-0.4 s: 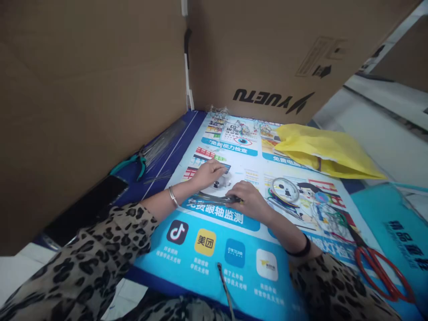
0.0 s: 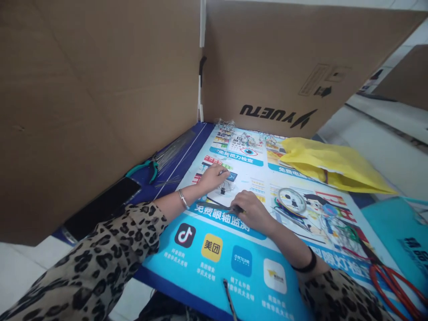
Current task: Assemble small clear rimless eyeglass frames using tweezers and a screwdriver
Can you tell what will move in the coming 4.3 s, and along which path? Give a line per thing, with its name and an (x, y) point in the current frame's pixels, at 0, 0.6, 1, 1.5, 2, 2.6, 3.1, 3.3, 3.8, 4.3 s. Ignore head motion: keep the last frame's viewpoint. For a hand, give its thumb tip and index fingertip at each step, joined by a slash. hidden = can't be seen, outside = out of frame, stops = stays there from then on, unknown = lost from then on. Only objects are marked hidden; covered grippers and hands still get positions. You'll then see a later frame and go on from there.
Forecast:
small dark metal pliers: (234, 210) (237, 206) (246, 195) (245, 194) (247, 194) (248, 193) (244, 193) (244, 194) (252, 190) (244, 192)
small clear eyeglass frame piece: (225, 170) (218, 165) (229, 173) (233, 185) (235, 186) (233, 186) (234, 182) (235, 183) (236, 184) (234, 187)
left hand: (228, 173)/(229, 175) (221, 166)/(220, 162) (231, 178)/(232, 180) (230, 187)/(229, 189) (232, 190)/(233, 189) (231, 187)/(232, 188) (237, 186)/(237, 186) (237, 187)/(238, 186) (236, 180)/(233, 182) (235, 180)/(231, 182)
right hand: (235, 209)/(232, 210) (239, 207)/(236, 208) (240, 195)/(243, 199) (240, 196)/(238, 195) (241, 196)/(238, 196) (242, 195)/(239, 195) (238, 198)/(243, 200) (237, 197)/(243, 200) (250, 191)/(250, 192) (251, 193)/(251, 193)

